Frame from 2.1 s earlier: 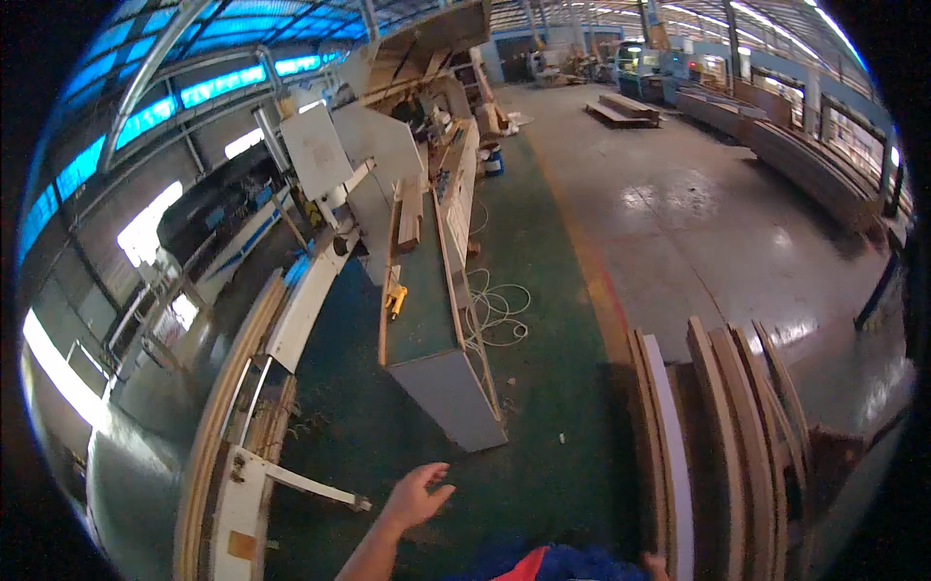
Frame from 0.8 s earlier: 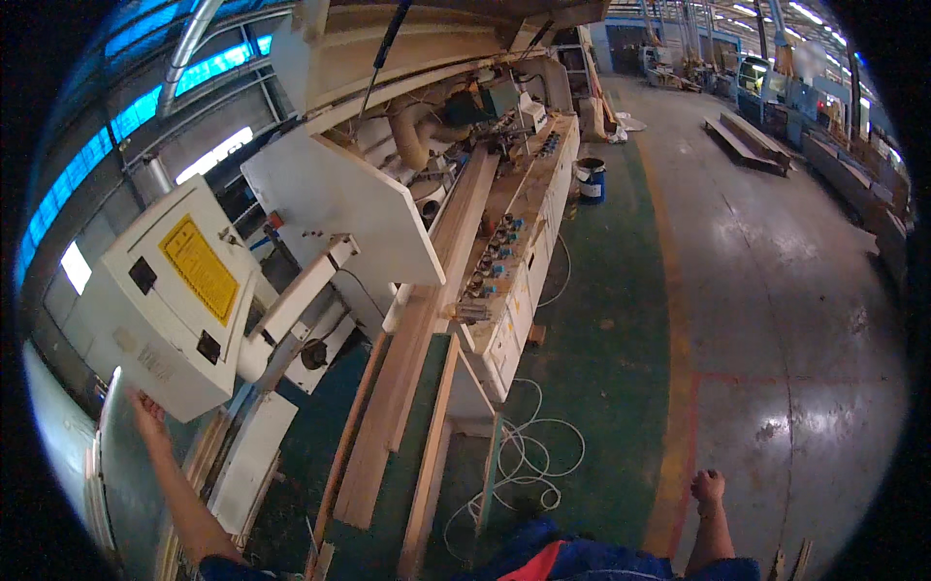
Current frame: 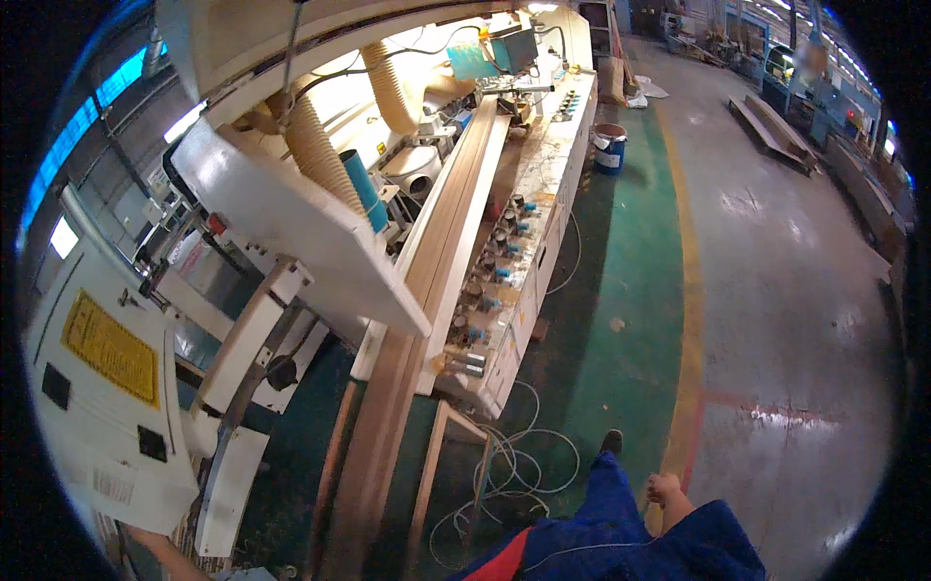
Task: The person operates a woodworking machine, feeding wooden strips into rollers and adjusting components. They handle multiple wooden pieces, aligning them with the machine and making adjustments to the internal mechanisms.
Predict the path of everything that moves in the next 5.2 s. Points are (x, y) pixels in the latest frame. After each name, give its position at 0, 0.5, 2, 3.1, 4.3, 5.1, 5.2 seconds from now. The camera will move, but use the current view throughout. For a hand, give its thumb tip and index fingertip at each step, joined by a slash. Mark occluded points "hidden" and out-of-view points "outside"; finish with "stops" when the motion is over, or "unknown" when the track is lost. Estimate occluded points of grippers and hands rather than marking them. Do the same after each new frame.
white control panel box: (109, 392) (154, 281) stops
left hand: (122, 495)/(110, 493) (603, 379)/(588, 362) (601, 103)/(591, 103) (632, 116)/(630, 123) (303, 287)/(275, 307) (418, 249)/(389, 239) (450, 243)/(415, 235)
right hand: (648, 478)/(649, 480) (673, 374)/(674, 378) (677, 132)/(677, 135) (594, 133)/(593, 137) (487, 187)/(463, 175) (482, 205)/(453, 193) (475, 219)/(453, 207)

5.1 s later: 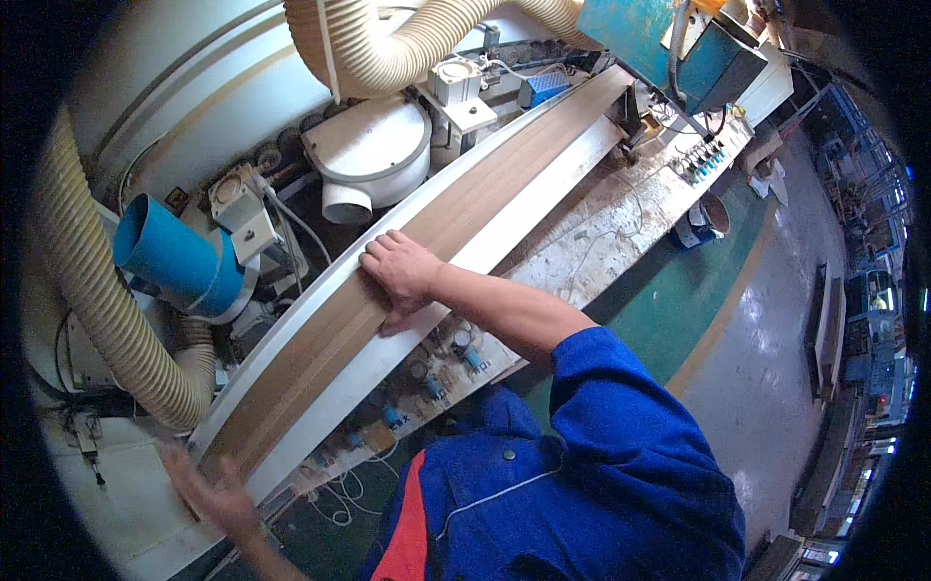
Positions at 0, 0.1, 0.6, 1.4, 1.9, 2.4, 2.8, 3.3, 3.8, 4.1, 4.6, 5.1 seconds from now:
left hand: (216, 458)/(175, 445) (270, 446)/(222, 419) (354, 389)/(313, 348) (632, 315)/(621, 280) (622, 377)/(605, 352) outside outside unknown
right hand: (393, 330)/(370, 262) (372, 342)/(352, 293) (329, 398)/(309, 376) (673, 381)/(673, 377) (660, 436)/(660, 441) (658, 335)/(660, 339) (544, 411)/(544, 408) (369, 476)/(357, 457) (147, 516)/(129, 486) (148, 513)/(141, 484) stops

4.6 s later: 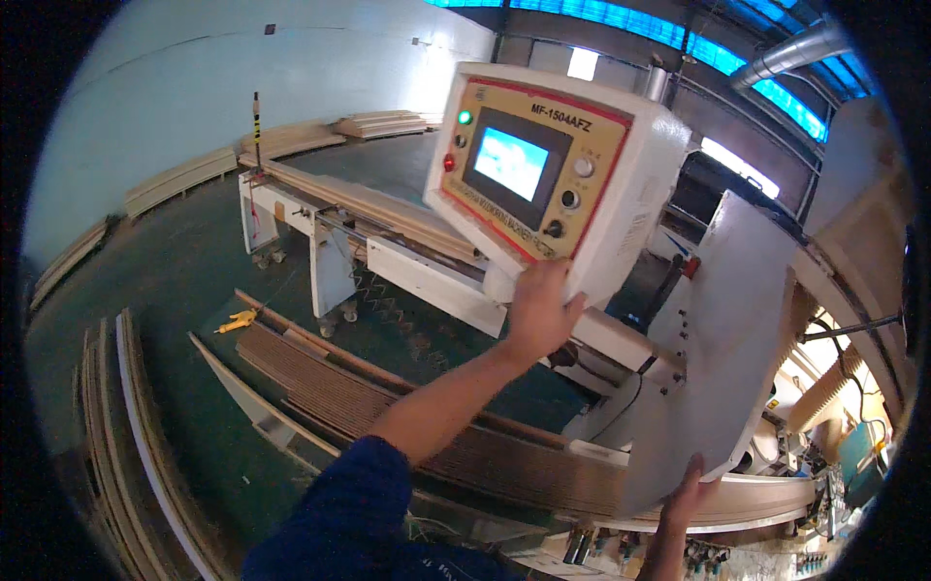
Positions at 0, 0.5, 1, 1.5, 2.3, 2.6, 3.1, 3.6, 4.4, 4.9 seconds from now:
left hand: (576, 296)/(564, 260) (522, 214)/(509, 176) (503, 199)/(501, 162) (646, 451)/(666, 425) outside outside outside outside unknown
right hand: (697, 459)/(712, 445) (695, 460)/(710, 450) (697, 459)/(707, 450) (651, 481)/(658, 477) unknown

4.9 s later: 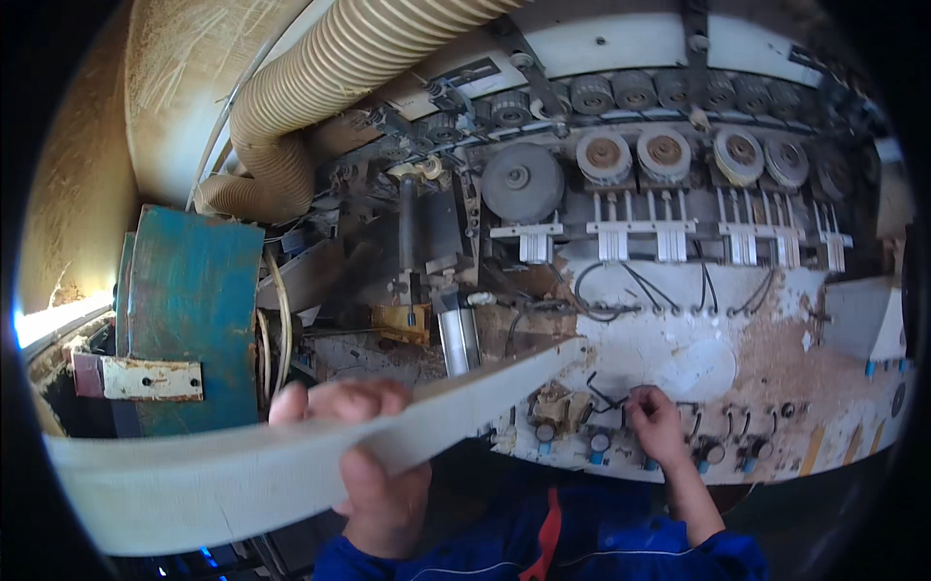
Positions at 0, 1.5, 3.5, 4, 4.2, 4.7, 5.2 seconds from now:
left hand: (351, 459)/(282, 367) (360, 527)/(297, 434) (325, 513)/(280, 433) (330, 421)/(283, 364) (315, 420)/(289, 356) (323, 242)/(295, 229) (710, 541)/(723, 516)
right hand: (630, 406)/(634, 397) (568, 387)/(569, 360) (584, 413)/(587, 393) (630, 433)/(642, 419) (633, 450)/(647, 436) (667, 552)/(673, 548) outside

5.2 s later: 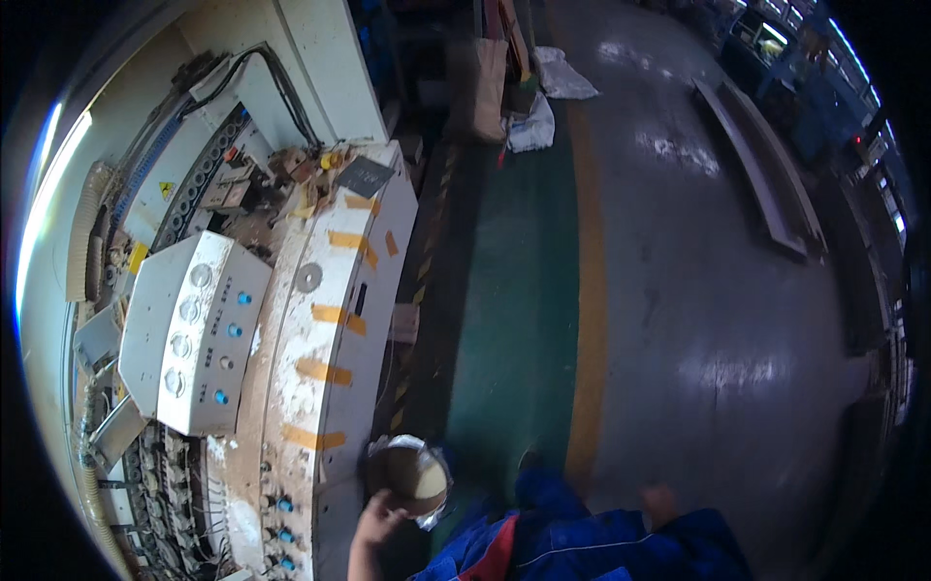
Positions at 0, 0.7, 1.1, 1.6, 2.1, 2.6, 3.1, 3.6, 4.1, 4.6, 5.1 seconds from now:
long thin wooden strip: hidden (510, 27) (510, 27) (514, 22) (515, 22) (516, 23) (576, 239) (511, 564) outside outside (153, 572)
left hand: (403, 514)/(391, 496) (399, 222)/(392, 219) (484, 169)/(475, 176) (533, 128)/(522, 137) (524, 33)/(502, 22) (550, 85)/(540, 93) (622, 256)/(635, 262) outside/(591, 571) outside outside outside
right hand: (642, 498)/(645, 495) (563, 132)/(567, 137) (531, 61)/(536, 62) (518, 29)/(520, 30) outside outside (566, 242)/(549, 258) (528, 564)/(516, 548) outside outside/(186, 563) (164, 577)/(156, 568)

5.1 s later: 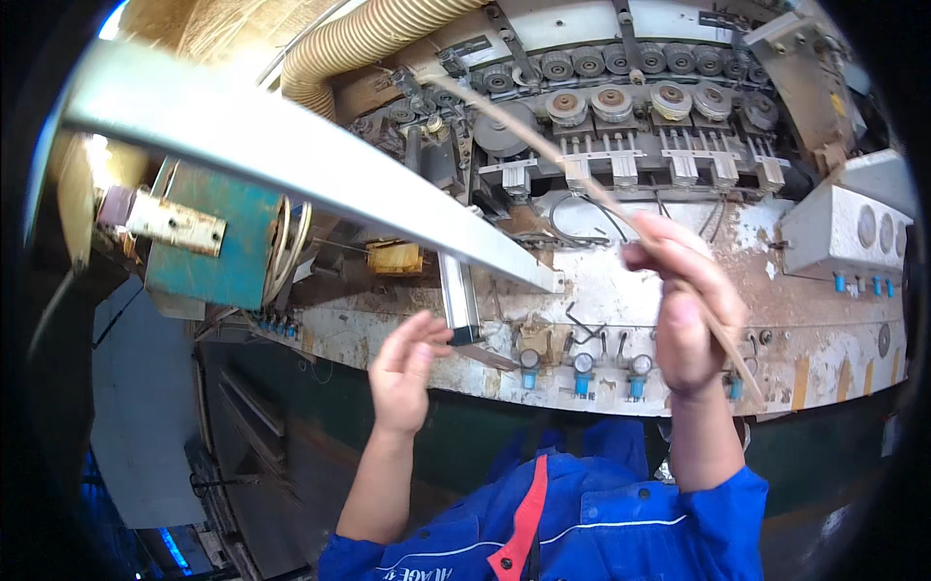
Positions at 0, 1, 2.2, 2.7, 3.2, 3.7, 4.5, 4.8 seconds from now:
long thin wooden strip: (618, 215) (383, 231) (403, 208) (388, 230) (372, 212) (368, 199) (382, 192) (390, 196)
left hand: (426, 344)/(426, 313) (377, 228)/(385, 219) (391, 293)/(374, 239) (387, 281)/(364, 243) (340, 246)/(334, 219) (324, 221)/(323, 196) (356, 206)/(350, 188) (369, 225)/(362, 206)
right hand: (672, 305)/(653, 240) (383, 221)/(377, 210) (411, 142)/(416, 152) (378, 216)/(381, 230) (380, 186)/(378, 199) (379, 175)/(376, 185) (382, 170)/(381, 175) (385, 180)/(384, 182)

